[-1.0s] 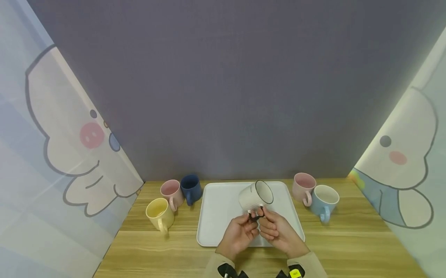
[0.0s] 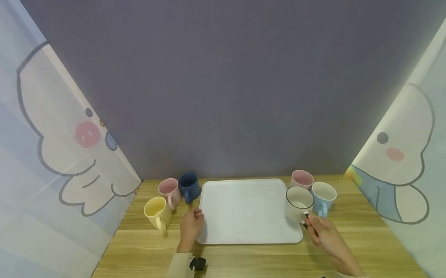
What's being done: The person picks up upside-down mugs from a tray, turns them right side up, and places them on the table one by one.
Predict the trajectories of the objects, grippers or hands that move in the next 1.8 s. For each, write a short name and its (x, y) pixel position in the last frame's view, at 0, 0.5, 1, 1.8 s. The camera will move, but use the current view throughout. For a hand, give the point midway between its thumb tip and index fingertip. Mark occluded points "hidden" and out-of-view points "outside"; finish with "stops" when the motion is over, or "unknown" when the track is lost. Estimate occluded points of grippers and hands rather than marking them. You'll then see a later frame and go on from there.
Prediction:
white mug with black rim and handle: (299, 204) (310, 211) (313, 215) (313, 215)
right hand: (311, 225) (324, 233) stops

